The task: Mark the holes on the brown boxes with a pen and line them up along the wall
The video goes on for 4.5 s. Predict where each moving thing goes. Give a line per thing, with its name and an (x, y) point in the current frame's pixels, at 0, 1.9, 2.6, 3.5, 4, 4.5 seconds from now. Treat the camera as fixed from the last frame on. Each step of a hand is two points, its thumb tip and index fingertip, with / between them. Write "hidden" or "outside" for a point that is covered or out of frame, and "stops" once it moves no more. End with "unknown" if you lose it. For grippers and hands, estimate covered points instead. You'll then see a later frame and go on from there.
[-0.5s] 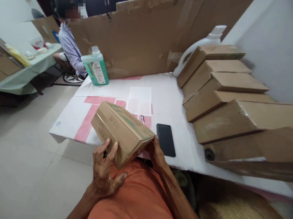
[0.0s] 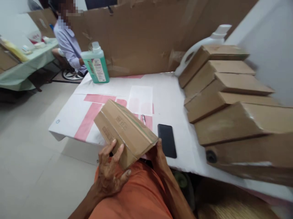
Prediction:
brown cardboard box with green print: (125, 133) (122, 140) (119, 138) (115, 132) (107, 149) (99, 138)
left hand: (129, 167)/(123, 146) (111, 156)/(99, 130) (97, 129)/(96, 135) unknown

